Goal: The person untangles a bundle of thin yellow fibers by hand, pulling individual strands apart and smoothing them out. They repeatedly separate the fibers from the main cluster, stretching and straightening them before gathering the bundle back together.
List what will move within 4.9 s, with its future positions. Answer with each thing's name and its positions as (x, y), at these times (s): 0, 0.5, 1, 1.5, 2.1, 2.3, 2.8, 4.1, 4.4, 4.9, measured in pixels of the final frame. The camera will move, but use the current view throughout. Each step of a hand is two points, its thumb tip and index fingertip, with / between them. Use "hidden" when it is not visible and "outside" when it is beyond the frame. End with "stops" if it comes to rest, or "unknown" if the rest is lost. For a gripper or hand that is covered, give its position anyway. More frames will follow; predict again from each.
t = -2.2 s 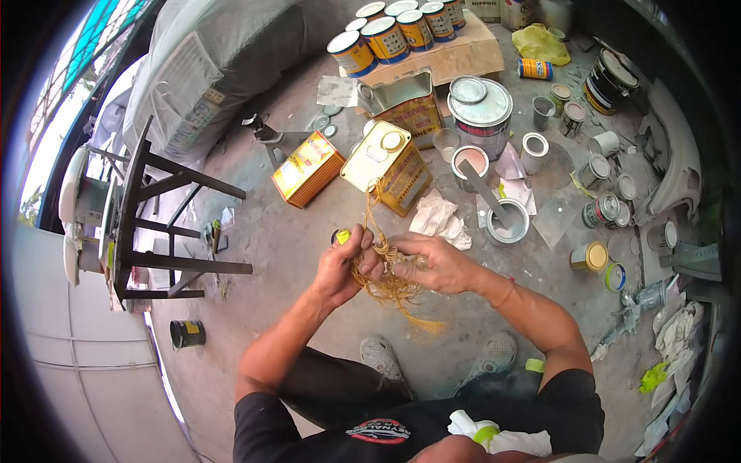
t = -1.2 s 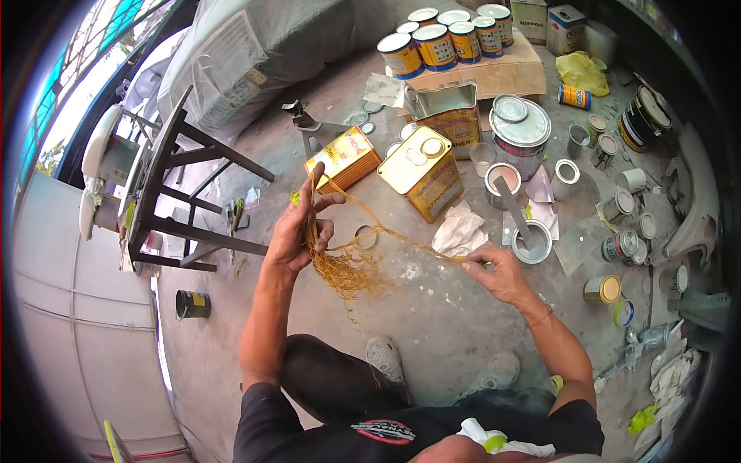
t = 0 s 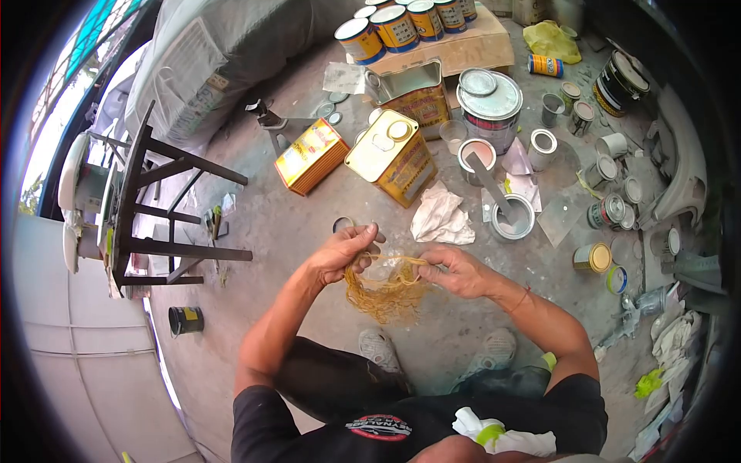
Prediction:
bundle of yellow fibers with green taped end: (384, 292) (421, 277) (412, 277) (404, 282) (404, 287) (403, 290) (401, 290) (386, 288) (382, 311) (401, 295)
left hand: (378, 227)/(387, 245) (416, 270)/(419, 250) (371, 235)/(376, 229) (390, 274)/(391, 271) (358, 253)/(373, 206) (359, 232)/(365, 206) (332, 207)/(372, 208) (347, 302)/(359, 209) (337, 326)/(388, 228) (359, 367)/(399, 253)
right hand: (417, 266)/(412, 276) (439, 230)/(423, 235) (423, 281)/(421, 283) (442, 259)/(437, 250) (436, 272)/(438, 269) (427, 268)/(434, 262) (432, 254)/(430, 263) (429, 266)/(434, 273) (414, 289)/(407, 286) (430, 229)/(422, 240)

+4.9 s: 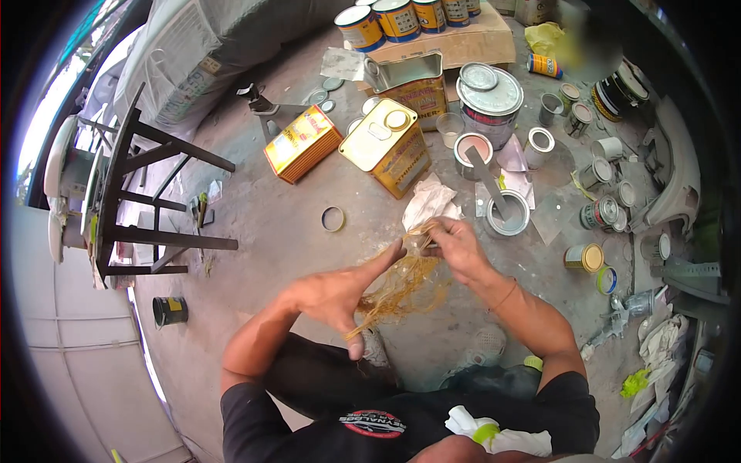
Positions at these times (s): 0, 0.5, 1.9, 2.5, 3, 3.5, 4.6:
bundle of yellow fibers with green taped end: (398, 289) (401, 285) (409, 301) (380, 255) (274, 221) (402, 279) (323, 218)
left hand: (357, 366)/(398, 246) (344, 372)/(369, 348) (307, 251)/(296, 233) (326, 196)/(334, 200) (260, 188)/(259, 176) (390, 264)/(392, 245) (301, 193)/(294, 191)
right hand: (428, 222)/(419, 233) (452, 222)/(460, 219) (448, 221)/(429, 229) (420, 238)/(401, 250) (461, 300)/(459, 296) (407, 264)/(397, 261) (398, 278)/(400, 269)

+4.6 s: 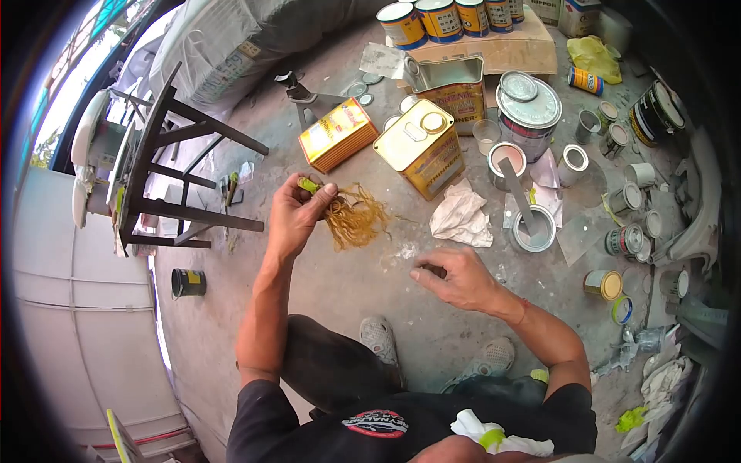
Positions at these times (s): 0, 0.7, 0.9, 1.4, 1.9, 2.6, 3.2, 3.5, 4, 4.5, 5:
bundle of yellow fibers with green taped end: (350, 214) (409, 248) (366, 223) (353, 236) (322, 221) (389, 261) (314, 224) (326, 218) (300, 234) (405, 267) (318, 220)
left hand: (330, 187)/(324, 184) (404, 224)/(411, 217) (323, 167)/(329, 161) (309, 173)/(304, 161) (313, 199)/(317, 200) (398, 228)/(394, 234) (255, 174)/(265, 183) (282, 171)/(291, 177) (314, 191)/(314, 197) (401, 247)/(409, 225) (264, 172)/(265, 175)
right hand: (417, 282)/(420, 273) (418, 266)/(427, 262) (402, 326)/(413, 320) (435, 324)/(437, 319) (480, 277)/(478, 258) (426, 245)/(419, 231) (415, 323)/(417, 313) (414, 335)/(412, 323) (449, 308)/(450, 287) (406, 269)/(405, 258) (445, 330)/(438, 326)

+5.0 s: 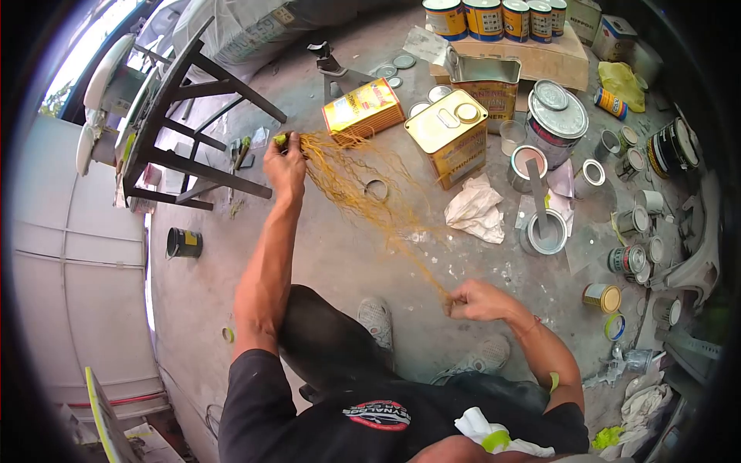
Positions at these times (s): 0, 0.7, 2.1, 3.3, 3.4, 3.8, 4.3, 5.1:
bundle of yellow fibers with green taped end: (345, 188) (391, 237) (415, 258) (333, 254) (350, 240) (363, 228) (374, 225) (460, 281)
left hand: (293, 132)/(293, 135) (384, 201)/(388, 189) (431, 240)/(424, 229) (365, 201)/(366, 211) (366, 171)/(370, 183) (360, 165)/(358, 182) (366, 164)/(360, 162) (473, 284)/(481, 266)
right hand: (455, 317)/(447, 312) (440, 227)/(438, 208) (441, 243)/(438, 229) (548, 198)/(521, 208) (559, 201)/(531, 220) (518, 222)/(513, 243) (505, 236)/(503, 258) (519, 177)/(501, 181)

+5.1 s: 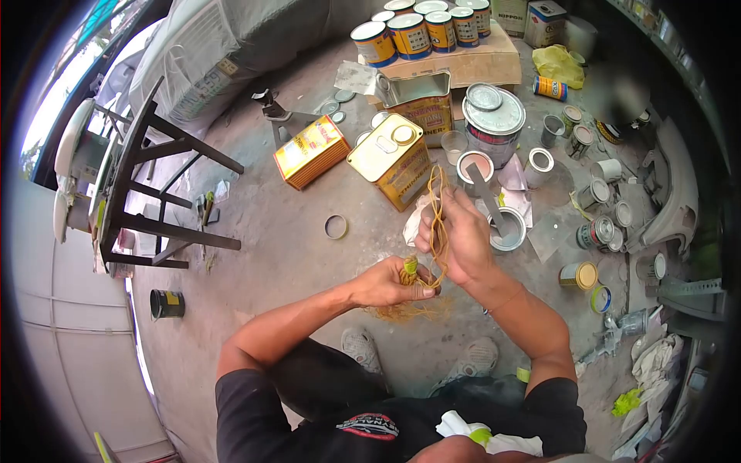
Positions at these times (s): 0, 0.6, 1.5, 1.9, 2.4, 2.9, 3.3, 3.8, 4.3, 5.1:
bundle of yellow fibers with green taped end: (415, 295) (402, 277) (271, 231) (280, 241) (258, 239) (324, 249) (230, 239) (366, 281) (378, 269) (405, 267)
left hand: (430, 296)/(436, 277) (403, 236)/(412, 240) (237, 187)/(253, 192) (236, 186)/(239, 189) (271, 193)/(270, 186) (306, 204)/(296, 209) (268, 201)/(260, 201) (335, 275)/(360, 229) (406, 268)/(389, 234) (407, 248)/(406, 239)
right hand: (448, 187)/(432, 194) (412, 259)/(417, 252) (448, 253)/(453, 258) (446, 262)/(450, 255) (444, 301)/(440, 285) (445, 262)/(441, 266) (517, 291)/(501, 291) (463, 297)/(454, 278) (415, 260)/(411, 237) (407, 268)/(406, 266)

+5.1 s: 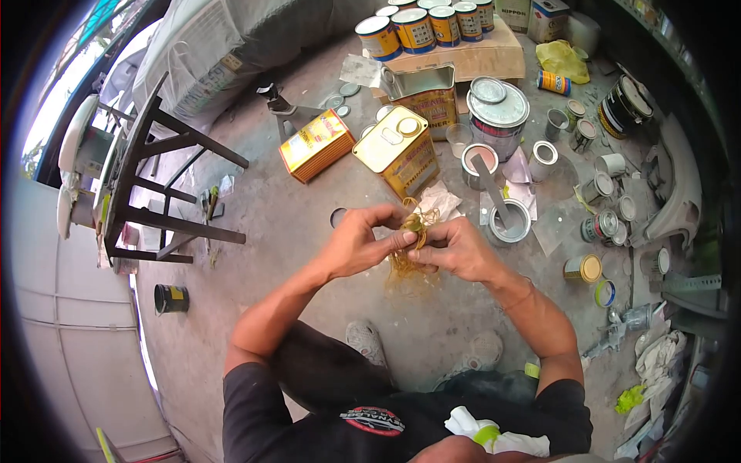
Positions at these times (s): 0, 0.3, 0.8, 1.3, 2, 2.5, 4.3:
bundle of yellow fibers with green taped end: (411, 255) (379, 227) (284, 212) (402, 255) (265, 216) (328, 216) (286, 202)
left hand: (413, 235)/(413, 227) (353, 176)/(356, 173) (255, 158)/(264, 165) (398, 233)/(399, 223) (186, 194)/(197, 192) (311, 180)/(308, 181) (196, 167)/(209, 165)
right hand: (413, 255)/(412, 253) (421, 240)/(424, 240) (441, 278)/(449, 273) (412, 247)/(412, 235) (477, 284)/(475, 279) (412, 256)/(412, 239) (446, 289)/(452, 282)

